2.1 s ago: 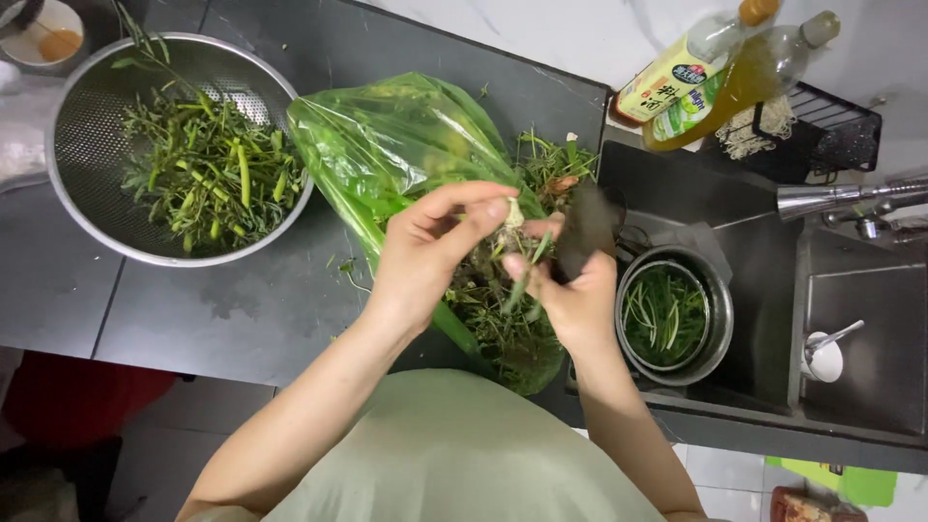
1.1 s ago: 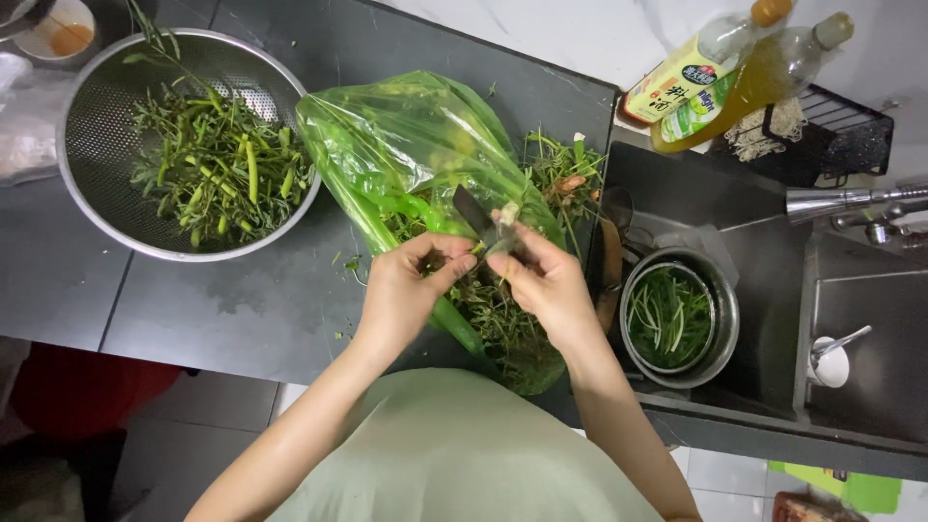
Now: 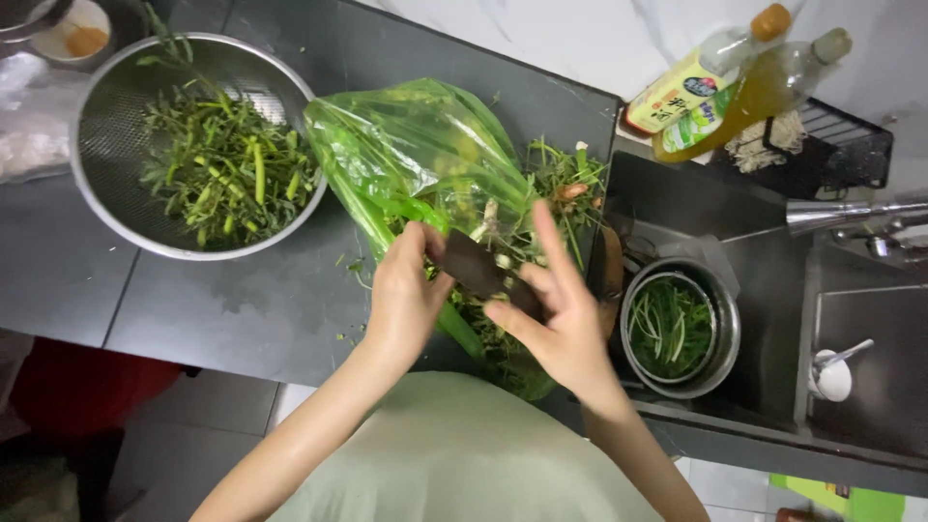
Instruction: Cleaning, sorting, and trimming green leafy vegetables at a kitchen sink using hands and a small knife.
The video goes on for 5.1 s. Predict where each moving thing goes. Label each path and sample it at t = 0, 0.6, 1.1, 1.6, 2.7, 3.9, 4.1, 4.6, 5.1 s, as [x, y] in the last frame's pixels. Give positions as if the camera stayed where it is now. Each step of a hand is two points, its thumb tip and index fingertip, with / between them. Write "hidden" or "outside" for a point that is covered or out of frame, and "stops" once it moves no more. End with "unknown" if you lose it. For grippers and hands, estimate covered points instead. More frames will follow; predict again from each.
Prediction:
small dark-bladed knife: [496, 281] [527, 246] [492, 242] [493, 241] [501, 245] [487, 247] [520, 252] [500, 250] [506, 248]
left hand: [450, 266]/[439, 252] [481, 261]/[448, 268] [469, 254]/[439, 264] [469, 254]/[434, 262] [466, 255]/[437, 251] [460, 260]/[470, 262] [461, 253]/[479, 257] [468, 258]/[481, 258] [465, 256]/[483, 267]
right hand: [483, 308]/[542, 204] [541, 213]/[525, 270] [488, 270]/[507, 210] [488, 257]/[499, 194] [511, 244]/[482, 227] [501, 254]/[477, 260] [542, 229]/[540, 289] [523, 263]/[492, 250] [529, 239]/[506, 271]

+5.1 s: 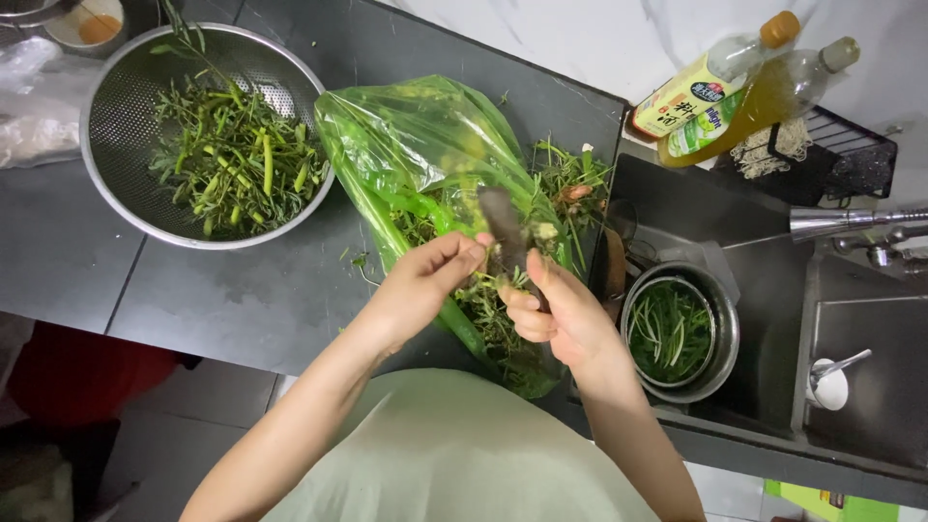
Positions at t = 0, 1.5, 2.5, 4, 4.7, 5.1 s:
small dark-bladed knife: [512, 246] [544, 238] [530, 231] [486, 266] [481, 257] [515, 245]
green vegetable stem with white spongy coating: [492, 254] [463, 216] [494, 243] [489, 248] [476, 235] [479, 237]
left hand: [471, 254]/[487, 266] [434, 222]/[452, 233] [486, 252]/[483, 267] [466, 258]/[477, 258] [457, 255]/[456, 256] [461, 253]/[461, 255]
right hand: [535, 239]/[511, 269] [557, 247]/[531, 209] [545, 235]/[504, 213] [491, 285]/[495, 204] [490, 280]/[507, 205] [503, 266]/[503, 208]

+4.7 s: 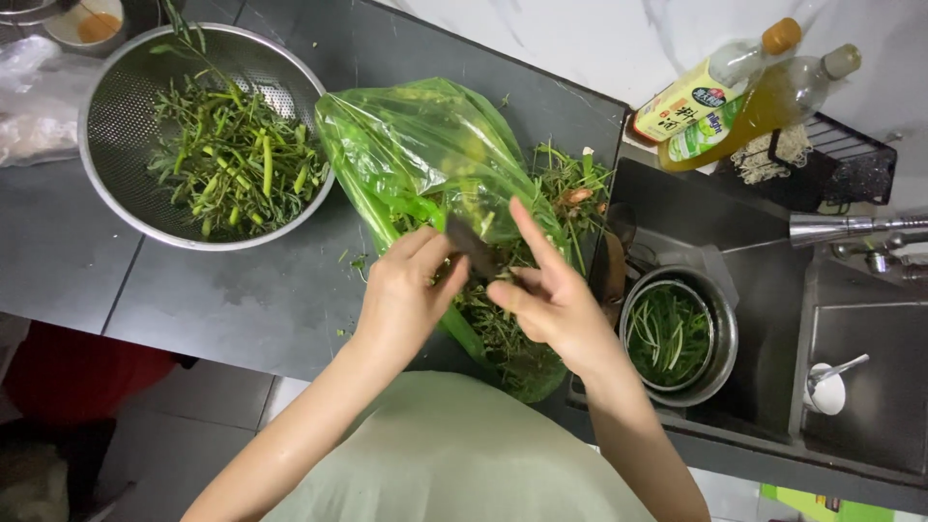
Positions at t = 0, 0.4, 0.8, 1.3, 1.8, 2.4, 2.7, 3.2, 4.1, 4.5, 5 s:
small dark-bladed knife: [484, 261] [518, 250] [527, 257] [505, 247] [487, 272] [495, 268] [566, 249] [582, 248] [554, 260] [498, 275] [511, 241]
green vegetable stem with white spongy coating: [478, 239] [482, 241] [489, 253] [484, 248] [490, 250] [492, 234] [494, 244] [509, 254] [498, 263] [476, 241] [492, 252]
left hand: [460, 259]/[459, 260] [464, 257]/[464, 259] [477, 275]/[473, 280] [475, 267]/[476, 271] [476, 271]/[469, 282] [471, 267]/[474, 270] [481, 265]/[488, 257] [484, 266]/[483, 252] [494, 248]/[501, 245] [470, 261]/[480, 260] [486, 274]/[489, 278]
right hand: [493, 285]/[510, 209] [506, 270]/[506, 212] [515, 264]/[496, 226] [525, 249]/[484, 229] [477, 313]/[491, 230] [500, 287]/[516, 213] [549, 250]/[544, 202] [534, 251]/[529, 250] [513, 271]/[502, 263] [510, 300]/[500, 254] [527, 228]/[510, 286]

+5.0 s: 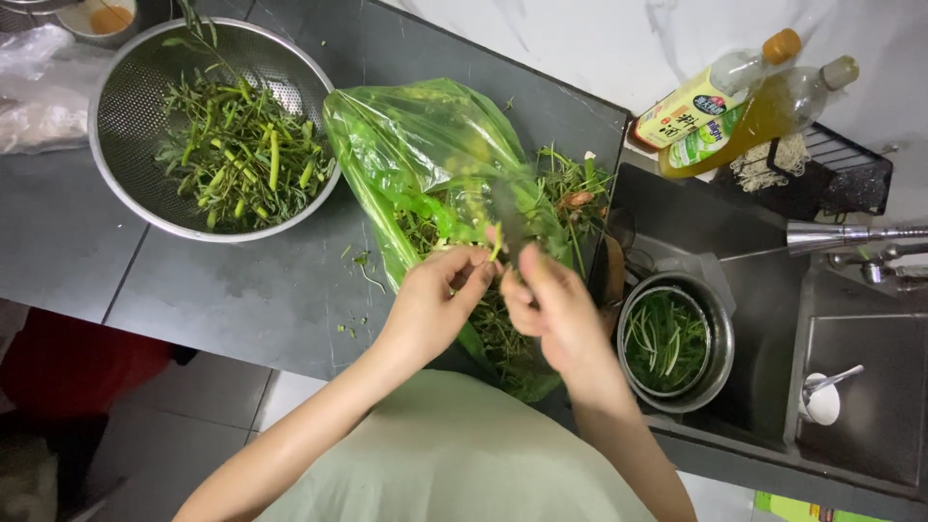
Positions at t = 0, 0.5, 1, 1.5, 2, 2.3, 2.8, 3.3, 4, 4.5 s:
small dark-bladed knife: [515, 239] [575, 241] [491, 262] [497, 264] [502, 257] [508, 260] [536, 240] [543, 249] [525, 247] [528, 243]
green vegetable stem with white spongy coating: [494, 251] [487, 237] [490, 233] [493, 235] [482, 251] [485, 251] [493, 245] [479, 252] [497, 250] [500, 252]
left hand: [488, 272]/[491, 276] [476, 256]/[487, 254] [479, 267]/[485, 270] [474, 266]/[480, 266] [476, 260]/[476, 254] [478, 258]/[478, 256] [487, 266]/[485, 255] [473, 257]/[468, 256] [487, 258]/[487, 264] [508, 276]/[503, 249]
right hand: [530, 227]/[512, 283] [571, 259]/[594, 207] [486, 291]/[493, 240] [505, 290]/[503, 244] [515, 264]/[478, 244] [515, 267]/[485, 249] [553, 239]/[508, 267] [536, 249]/[523, 225] [542, 252]/[513, 227] [548, 246]/[515, 262]

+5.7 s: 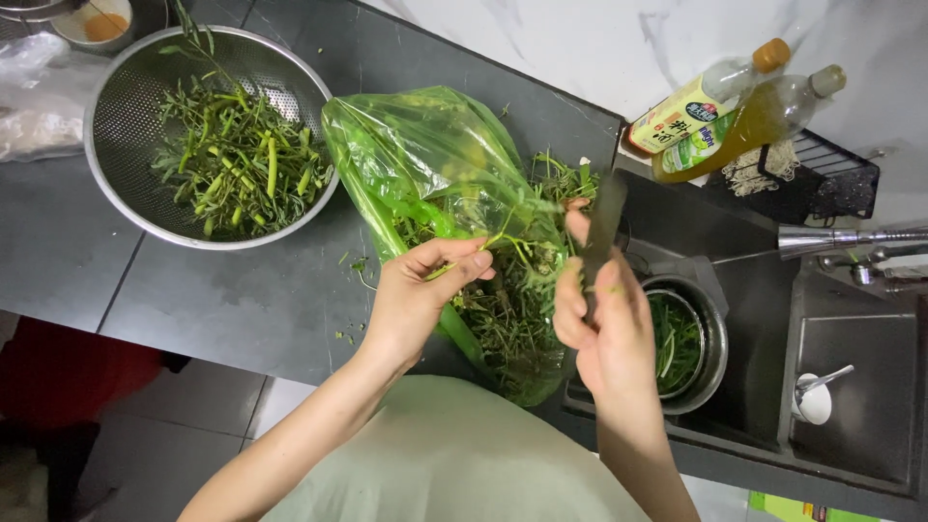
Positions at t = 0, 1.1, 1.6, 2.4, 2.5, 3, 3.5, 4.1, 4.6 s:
small dark-bladed knife: [599, 244] [557, 276] [552, 254] [566, 243] [575, 245] [586, 253] [582, 257] [604, 263] [557, 261]
green vegetable stem with white spongy coating: [487, 244] [211, 153] [196, 167] stops
thin leafy green sprig: hidden hidden hidden [509, 253] [505, 255] [529, 264] [535, 249] [537, 267] [475, 234]
left hand: [483, 263]/[484, 244] [222, 164]/[196, 141] [411, 220]/[424, 212] [503, 258]/[500, 252] [494, 258]/[498, 253] [511, 275]/[514, 265] [504, 276]/[514, 270] [523, 294]/[519, 251] [477, 243]/[473, 248]
right hand: [616, 261]/[570, 219] [538, 282]/[524, 248] [522, 270]/[530, 256] [529, 251]/[532, 260] [536, 248]/[535, 251] [532, 262]/[530, 251] [522, 271]/[521, 263] [545, 262]/[539, 252] [557, 275]/[536, 256]

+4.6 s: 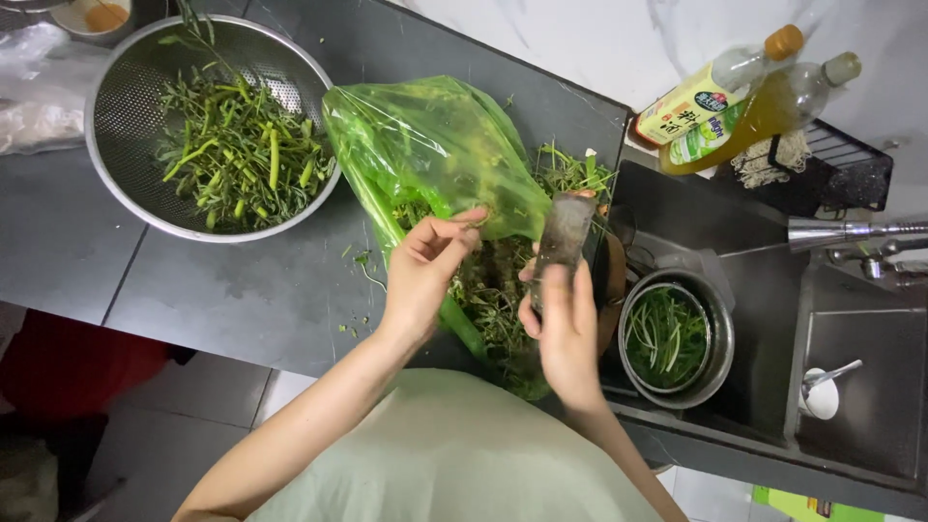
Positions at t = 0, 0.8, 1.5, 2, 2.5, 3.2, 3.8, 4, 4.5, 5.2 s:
small dark-bladed knife: [560, 252] [488, 258] [536, 251] [522, 243] [501, 256] [529, 239] [521, 253] [527, 250] [508, 255] [565, 227]
thin leafy green sprig: [476, 225] [453, 259] [482, 242] [495, 248] [481, 251] [496, 247] [500, 256] [504, 251] [500, 256] [495, 241]
left hand: [478, 234]/[474, 239] [471, 263]/[477, 257] [483, 250]/[483, 242] [494, 272]/[483, 225] [483, 261]/[464, 236] [480, 240]/[484, 256] [499, 257]/[501, 240] [500, 263]/[503, 255] [492, 264]/[491, 262] [484, 258]/[480, 258]
right hand: [559, 266]/[538, 246] [488, 285]/[492, 235] [525, 262]/[513, 227] [537, 259]/[514, 226] [514, 274]/[493, 253] [545, 242]/[516, 254] [537, 271]/[508, 244] [543, 269]/[513, 238] [513, 279]/[496, 247] [569, 241]/[542, 215]

